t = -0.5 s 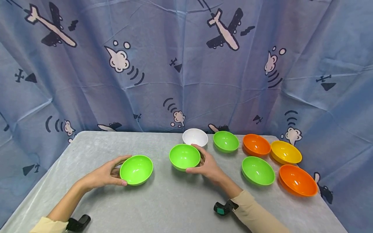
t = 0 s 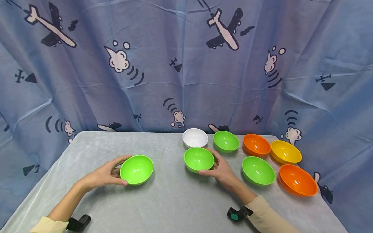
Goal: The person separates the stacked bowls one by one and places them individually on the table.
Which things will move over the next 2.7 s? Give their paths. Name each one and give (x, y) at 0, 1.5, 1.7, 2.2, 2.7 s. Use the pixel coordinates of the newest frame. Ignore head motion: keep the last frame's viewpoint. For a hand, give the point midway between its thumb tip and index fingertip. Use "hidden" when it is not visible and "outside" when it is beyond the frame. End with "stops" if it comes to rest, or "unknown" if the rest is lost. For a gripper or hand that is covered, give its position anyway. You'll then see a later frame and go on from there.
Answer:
green plastic bowl: (199, 160) (220, 164) stops
green plastic bowl: hidden (137, 170) (137, 170) (137, 170) (157, 162)
right hand: (209, 159) (230, 164) stops

